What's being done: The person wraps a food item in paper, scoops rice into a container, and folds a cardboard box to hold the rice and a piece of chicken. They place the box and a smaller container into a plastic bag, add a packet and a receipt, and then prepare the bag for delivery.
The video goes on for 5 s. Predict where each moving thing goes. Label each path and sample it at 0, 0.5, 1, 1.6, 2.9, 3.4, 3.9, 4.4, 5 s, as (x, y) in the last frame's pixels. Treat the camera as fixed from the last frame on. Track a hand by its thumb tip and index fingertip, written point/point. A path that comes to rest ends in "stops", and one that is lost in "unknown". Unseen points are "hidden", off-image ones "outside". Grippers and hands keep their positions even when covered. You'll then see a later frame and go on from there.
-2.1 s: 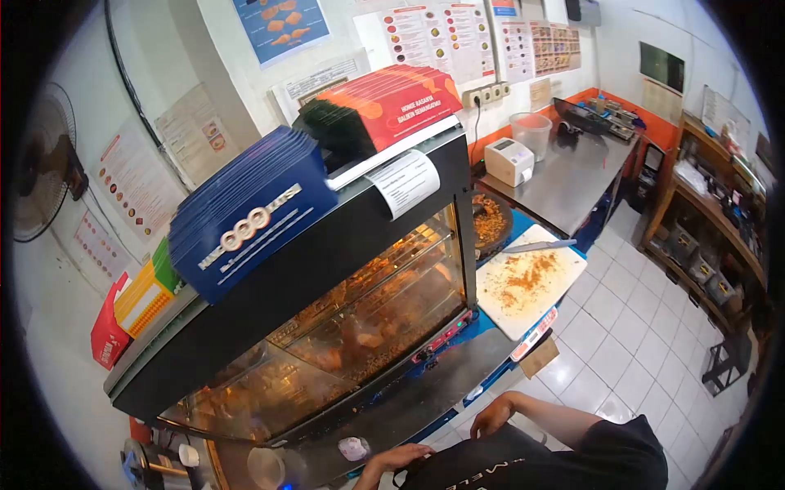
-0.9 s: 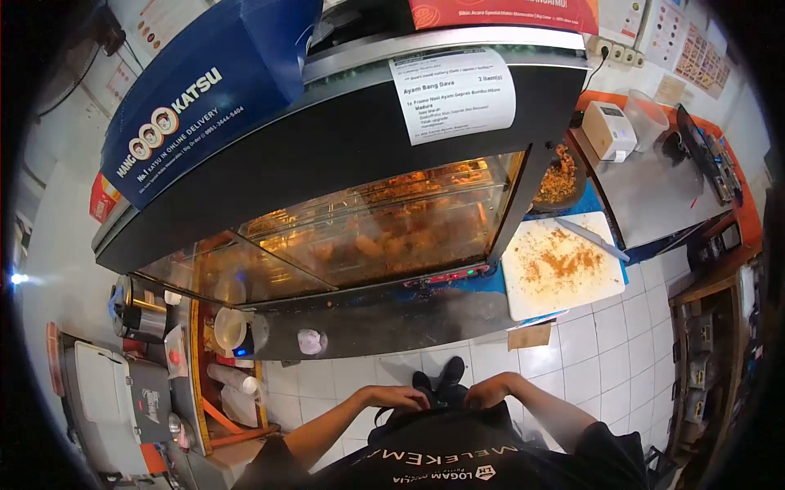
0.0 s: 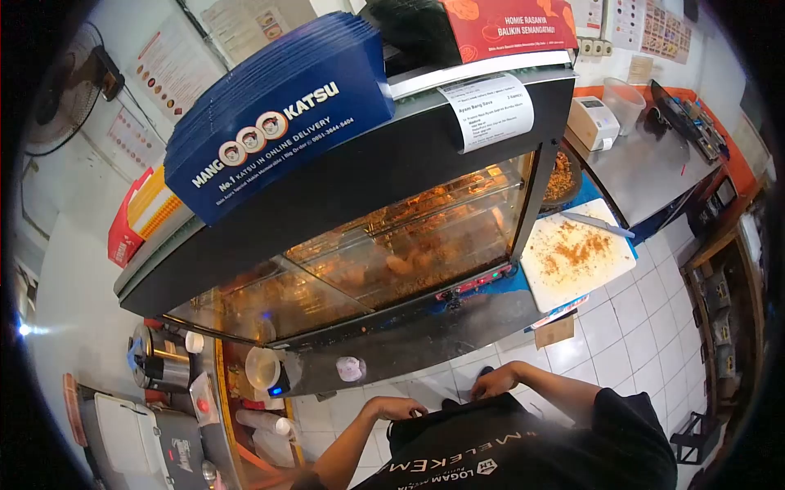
left hand: (423, 423)/(430, 419) (389, 437)/(396, 431) (386, 429)/(396, 427) (405, 432)/(415, 416) (435, 435)/(440, 424) (414, 436)/(419, 429) (406, 441)/(410, 438) (407, 414)/(405, 416) (388, 394)/(403, 371)
right hand: (478, 408)/(472, 409) (482, 412)/(483, 416) (445, 393)/(436, 394) (466, 417)/(454, 412) (437, 415)/(434, 416) (377, 440)/(382, 442) (416, 416)/(426, 421) (463, 391)/(471, 386) (573, 156)/(576, 152)

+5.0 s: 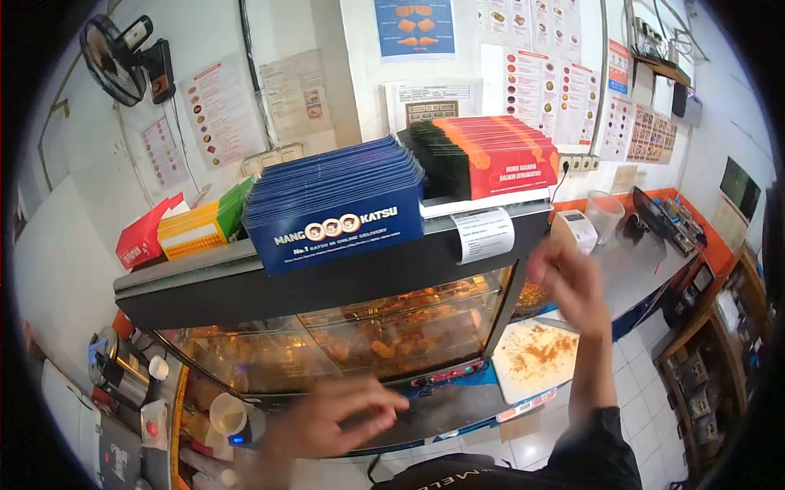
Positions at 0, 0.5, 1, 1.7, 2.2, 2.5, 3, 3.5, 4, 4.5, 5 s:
red and green cardboard meal box: hidden (478, 119) (475, 104) (466, 102) (640, 120) (694, 270) (600, 323) (518, 407) (432, 440) (372, 454) (356, 433)
left hand: (392, 422)/(405, 406) (496, 117)/(479, 119) (489, 99)/(475, 91) (466, 94)/(461, 97) (690, 177)/(681, 149) (706, 339)/(711, 308) (639, 366)/(665, 296) (510, 426)/(514, 398) (426, 414)/(429, 406) (364, 419)/(373, 419) (365, 477)/(369, 470)
right hand: (534, 272)/(537, 269) (543, 146)/(533, 132) (542, 150)/(536, 133) (509, 118)/(501, 114) (662, 174)/(647, 144) (693, 307)/(693, 290) (628, 358)/(632, 337) (567, 364)/(558, 352) (456, 446)/(456, 420) (398, 439)/(387, 428) (385, 446)/(389, 431)

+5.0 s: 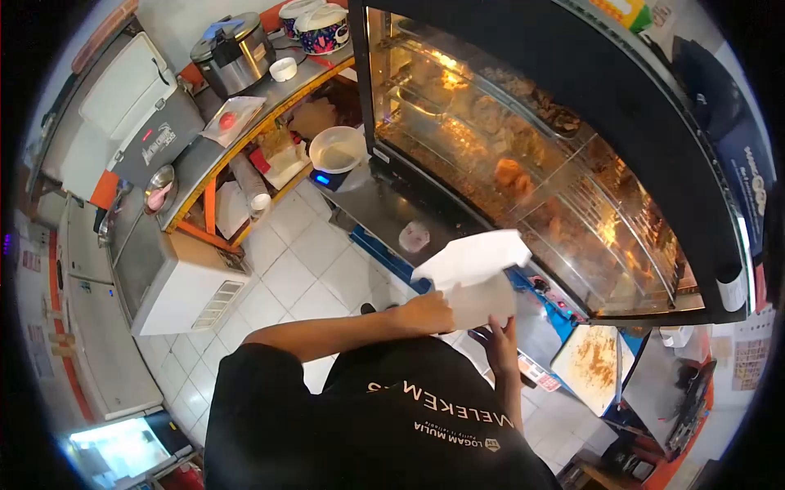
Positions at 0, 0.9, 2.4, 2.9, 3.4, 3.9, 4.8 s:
red and green cardboard meal box: (476, 279) (489, 264) hidden hidden hidden hidden (483, 263)
paper-wrapped rice portion: (415, 236) (463, 254) hidden hidden hidden hidden hidden
small orange, green and white carton: hidden hidden (135, 2) (136, 0) outside outside (233, 242)
left hand: (439, 327)/(446, 322) (473, 263)/(477, 243) unknown
right hand: (491, 317)/(500, 305) (477, 295)/(481, 295) unknown

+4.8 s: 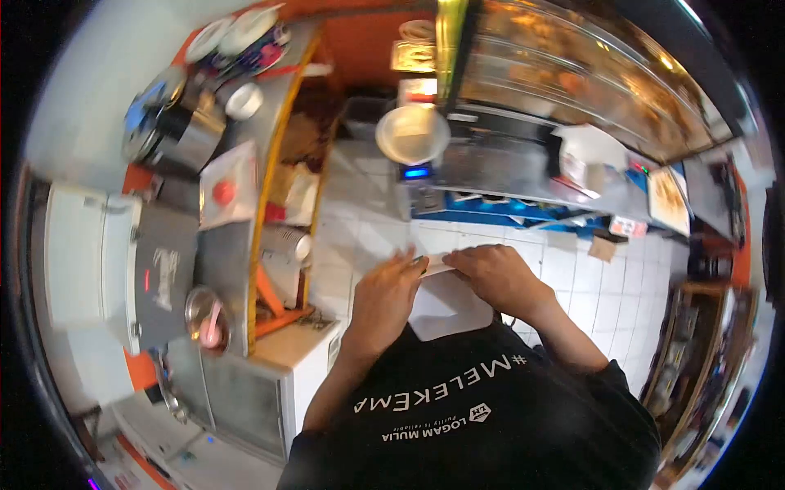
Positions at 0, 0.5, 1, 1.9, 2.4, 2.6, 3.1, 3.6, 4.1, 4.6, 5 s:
small orange, green and white carton: (446, 296) (651, 263) (649, 228) (664, 193) stops
sliding glass warmer door: (534, 61) (534, 61) (534, 61) (534, 61) (534, 61) (534, 61) (534, 61) (534, 61) (574, 62) (662, 104) (662, 104)
fried chicken piece: hidden hidden hidden hidden hidden hidden hidden hidden hidden (620, 65) (585, 47)
left hand: (420, 281)/(426, 258) (662, 266)/(664, 240) (646, 207)/(639, 196) (658, 207)/(648, 193) (703, 183)/(700, 175) (714, 198)/(715, 193) (714, 212)/(716, 208) (706, 193)/(705, 185) (605, 56)/(560, 41) (626, 163)/(609, 136) (573, 240)/(555, 227)
right hand: (463, 277)/(453, 264) (684, 289)/(699, 276) (670, 244)/(671, 237) (668, 137)/(666, 139) (711, 195)/(711, 197) (712, 199)/(711, 194) (714, 178)/(701, 167) (714, 178)/(696, 162) (711, 181)/(690, 161) (634, 114)/(623, 95) (586, 58)/(587, 46)

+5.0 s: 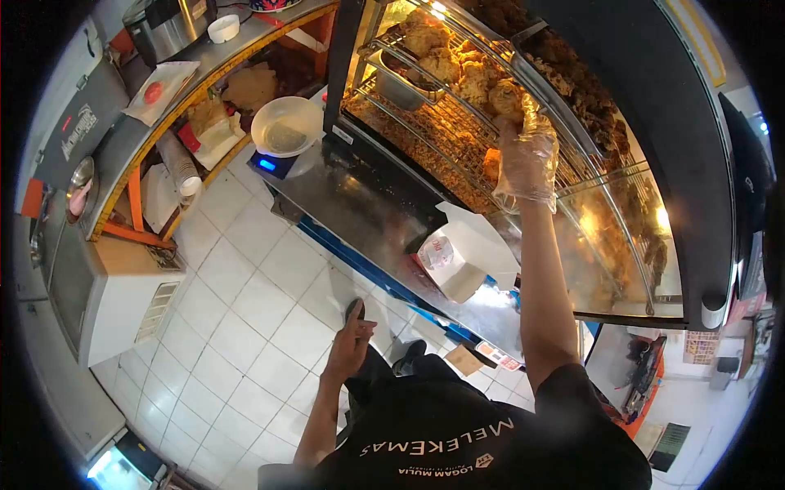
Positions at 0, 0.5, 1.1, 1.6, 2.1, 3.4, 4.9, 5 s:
fried chicken piece: (508, 98) (511, 104) (552, 319) (614, 309) hidden hidden (608, 296) (608, 296)
long fried chicken piece: hidden hidden hidden hidden hidden (595, 293) (641, 316) (641, 316)
left hand: (371, 327)/(360, 300) (367, 315)/(364, 295) (381, 339)/(375, 323) (362, 380)/(357, 373) (362, 389)/(362, 387) (449, 290)/(458, 275) (379, 410)/(360, 404) (383, 412)/(362, 403)
right hand: (503, 115)/(523, 108) (491, 106)/(511, 97) (567, 337)/(545, 305) (609, 309)/(612, 309) (561, 315)/(560, 305) (585, 325)/(563, 288) (607, 280)/(614, 270) (612, 280)/(619, 269)

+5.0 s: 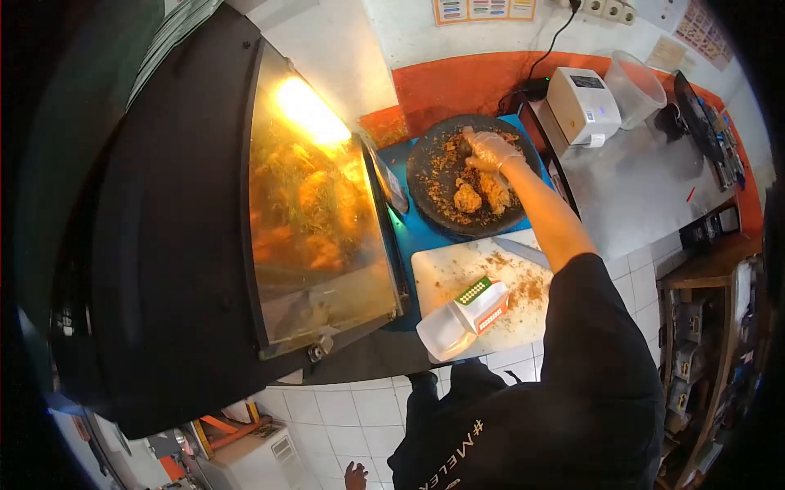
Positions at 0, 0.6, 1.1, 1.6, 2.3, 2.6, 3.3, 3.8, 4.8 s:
red and green cardboard meal box: (280, 362) (280, 362) (280, 362) (280, 362) (280, 362) (280, 362) (280, 362) (280, 362) (287, 348)
small orange, green and white carton: (462, 318) (462, 318) (462, 318) (462, 318) (462, 318) (462, 318) (466, 293) (477, 295) (477, 295)
fried chicken piece: (466, 198) (466, 198) (466, 198) (466, 198) (466, 198) (459, 199) (465, 249) (459, 306) (459, 306)
long fried chicken piece: (494, 191) (494, 191) (494, 191) (494, 191) (494, 191) (494, 191) (494, 191) (489, 194) (465, 252)
dark stone pestle: (473, 146) (489, 186) (476, 181) (477, 181) (471, 193) (488, 162) (488, 162) (488, 162) hidden
left hand: (357, 463)/(349, 461) (362, 442)/(354, 438) (380, 448)/(372, 445) (386, 446)/(379, 443) (390, 427)/(378, 418) (423, 370)/(413, 356) (437, 320)/(426, 306) (438, 350)/(431, 330) (268, 361)/(263, 358)
right hand: (471, 158)/(470, 131) (485, 184)/(499, 176) (460, 165)/(478, 169) (460, 182)/(476, 181) (463, 183)/(479, 188) (460, 191)/(469, 172) (463, 265)/(448, 243) (473, 196)/(482, 181) (470, 232)/(458, 230)

